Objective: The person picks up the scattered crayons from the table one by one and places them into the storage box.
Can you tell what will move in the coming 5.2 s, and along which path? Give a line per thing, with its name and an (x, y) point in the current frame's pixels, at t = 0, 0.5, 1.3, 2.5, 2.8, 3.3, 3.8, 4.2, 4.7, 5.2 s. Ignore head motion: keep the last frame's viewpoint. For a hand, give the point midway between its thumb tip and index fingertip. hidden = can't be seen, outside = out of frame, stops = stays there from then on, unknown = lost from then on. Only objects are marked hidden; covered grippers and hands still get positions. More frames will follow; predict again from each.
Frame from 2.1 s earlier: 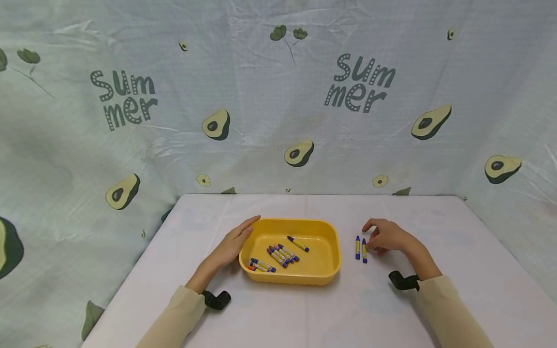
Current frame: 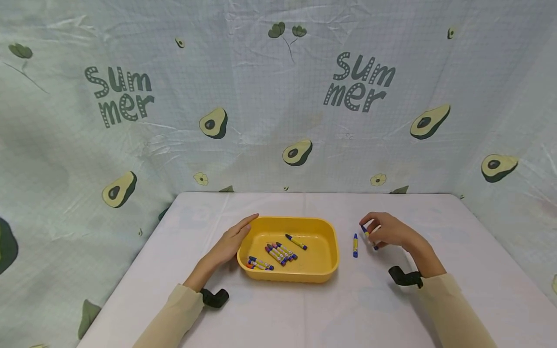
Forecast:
blue crayon with yellow wrapper: (370, 238) (355, 227) (292, 232) (289, 249) stops
right hand: (360, 233) (345, 224) (283, 230) (279, 245) (280, 241) (296, 225) (338, 219) (348, 236) (350, 241) (352, 240)

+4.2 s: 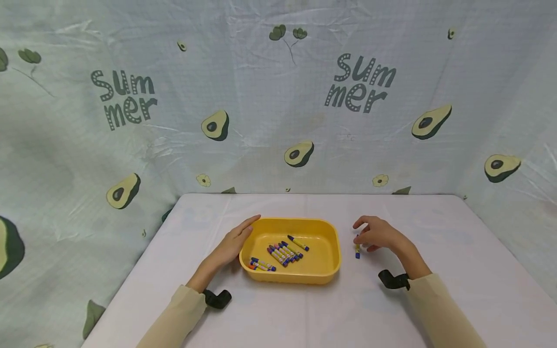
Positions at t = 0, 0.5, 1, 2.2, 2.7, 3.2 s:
blue crayon with yellow wrapper: (358, 247) (361, 246) (363, 243) (300, 227) (278, 247) (281, 253)
right hand: (350, 236) (352, 241) (354, 240) (291, 225) (271, 244) (274, 246)

